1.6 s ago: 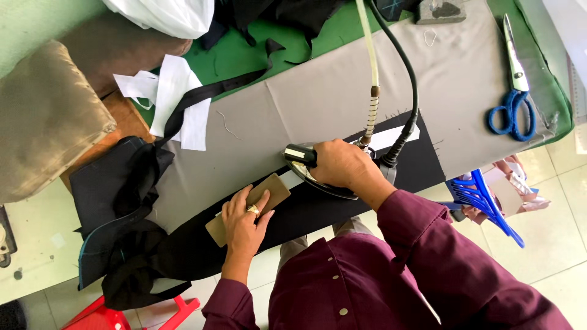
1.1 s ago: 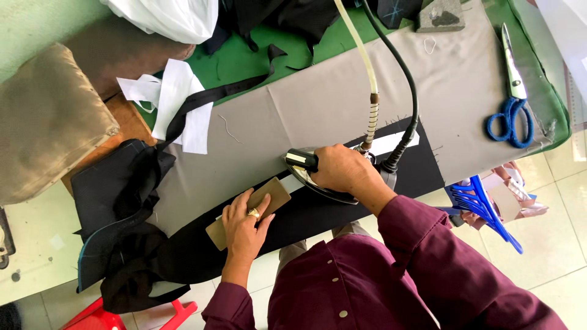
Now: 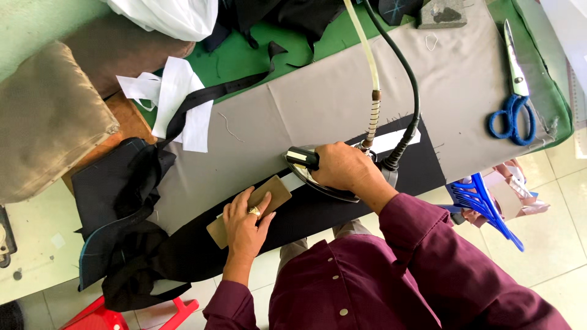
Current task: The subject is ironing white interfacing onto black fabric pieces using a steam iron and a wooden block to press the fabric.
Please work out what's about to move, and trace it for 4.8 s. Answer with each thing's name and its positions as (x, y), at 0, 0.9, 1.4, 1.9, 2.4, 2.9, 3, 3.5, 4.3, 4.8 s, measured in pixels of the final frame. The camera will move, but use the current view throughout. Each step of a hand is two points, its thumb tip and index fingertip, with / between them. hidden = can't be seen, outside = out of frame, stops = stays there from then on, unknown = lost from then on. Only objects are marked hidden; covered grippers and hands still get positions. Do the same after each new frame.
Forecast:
steam iron: (338, 173) (338, 173) (338, 173) (338, 173) (387, 160) (406, 139) (404, 136) (412, 122) (424, 183) (432, 149)
wooden pressing block: (249, 212) (249, 212) (249, 211) (248, 211) (285, 186) (313, 170) (317, 169) (330, 162) (339, 158) (338, 159)
left hand: (273, 212)/(270, 194) (273, 212)/(270, 193) (273, 212)/(270, 193) (273, 212)/(271, 193) (308, 192)/(309, 172) (333, 178)/(337, 160) (338, 177)/(343, 159) (351, 170)/(357, 151) (358, 169)/(364, 147) (359, 167)/(365, 148)
right hand: (313, 175)/(322, 167) (313, 176)/(322, 167) (313, 174)/(321, 164) (314, 175)/(322, 165) (371, 146)/(379, 144) (395, 123)/(399, 125) (397, 119)/(399, 121) (406, 101)/(409, 102) (425, 164)/(429, 167) (435, 126)/(437, 131)

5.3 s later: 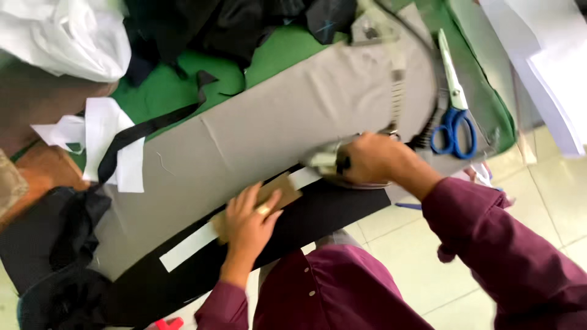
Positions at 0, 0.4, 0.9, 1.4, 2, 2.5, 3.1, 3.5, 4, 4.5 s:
steam iron: (356, 164) (289, 191) (187, 250) (148, 281) (144, 284) (141, 286) (164, 269) (194, 259) (183, 266) (170, 272)
wooden pressing block: (256, 207) (180, 261) (132, 305) (130, 308) (138, 297) (131, 305) stops
left hand: (280, 212)/(280, 192) (200, 244)/(182, 234) (147, 279)/(118, 283) (130, 288)/(120, 284) (139, 279)/(133, 278) (131, 286)/(131, 288) (128, 285)/(140, 290) (129, 283)/(133, 283) (129, 287)/(121, 281) (128, 288)/(114, 284)
right hand: (341, 175)/(351, 167) (275, 214)/(281, 203) (178, 266)/(187, 259) (141, 293)/(153, 283) (133, 295)/(147, 285) (132, 295)/(140, 290) (157, 279)/(169, 269) (183, 270)/(190, 246) (169, 279)/(176, 251) (157, 284)/(164, 259)

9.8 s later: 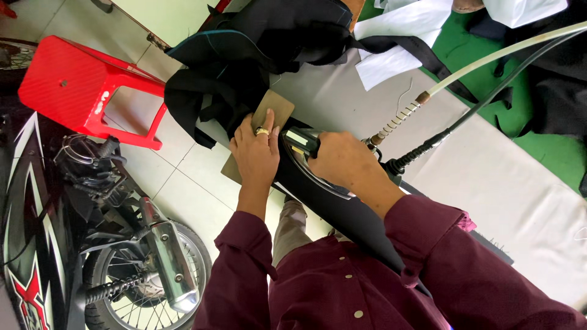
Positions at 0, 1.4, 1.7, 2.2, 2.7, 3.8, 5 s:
steam iron: (331, 160) (387, 199) (422, 224) (493, 272) (464, 242) (349, 158) (443, 244)
wooden pressing block: (258, 137) (294, 154) (325, 163) (381, 202) (325, 165) (261, 124) (355, 178)
left hand: (278, 127)/(271, 125) (309, 174)/(319, 155) (336, 184)/(354, 173) (388, 224)/(410, 216) (339, 181)/(352, 161) (285, 123)/(281, 107) (362, 199)/(385, 191)
right hand: (313, 154)/(324, 158) (374, 190)/(380, 189) (418, 207)/(424, 209) (476, 251)/(487, 264) (429, 239)/(441, 239) (333, 154)/(341, 166) (447, 227)/(450, 231)

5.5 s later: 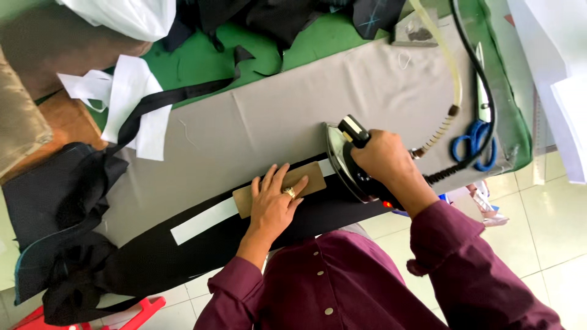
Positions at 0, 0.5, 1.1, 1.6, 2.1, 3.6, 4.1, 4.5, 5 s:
steam iron: (364, 166) (385, 178) (405, 181) (390, 166) (364, 164) (385, 164) (406, 185) (417, 209) (342, 189)
wooden pressing block: (279, 190) (286, 186) (313, 174) (287, 185) (260, 198) (293, 182) (312, 175) (276, 189) (234, 205)
left hand: (301, 199)/(308, 179) (307, 195)/(315, 176) (334, 185)/(341, 164) (310, 194)/(316, 174) (283, 206)/(286, 187) (314, 191)/(321, 171) (331, 187)/(340, 169) (297, 198)/(302, 179) (256, 204)/(252, 185)
right hand: (353, 149)/(363, 147) (380, 161)/(389, 164) (403, 170)/(408, 167) (377, 170)/(382, 160) (349, 170)/(357, 169) (362, 137)/(384, 143) (408, 159)/(414, 181) (413, 191)/(423, 206) (315, 214)/(335, 202)

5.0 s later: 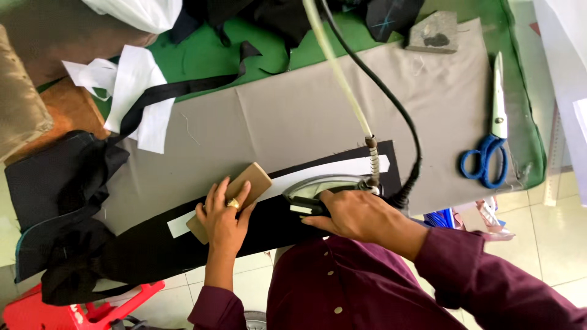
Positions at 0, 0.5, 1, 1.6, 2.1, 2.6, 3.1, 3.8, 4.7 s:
steam iron: (338, 198) (328, 189) (347, 185) (403, 181) (407, 166) (408, 162) (406, 162) (468, 79) (435, 87)
wooden pressing block: (229, 203) (229, 206) (266, 194) (291, 182) (313, 175) (313, 175) (312, 175) (352, 167) (324, 180)
left hand: (252, 204)/(249, 184) (253, 210)/(254, 191) (288, 204)/(295, 184) (312, 196)/(322, 177) (332, 188)/(342, 171) (333, 188)/(344, 170) (332, 188)/(343, 171) (373, 182)/(383, 166) (311, 167)/(313, 157)
right hand: (307, 222)/(330, 210) (293, 206)/(322, 197) (322, 173)/(347, 177) (403, 153)/(418, 169) (407, 142)/(419, 162) (408, 138)/(419, 160) (406, 138)/(418, 158) (464, 46)/(472, 72) (324, 196)/(314, 160)

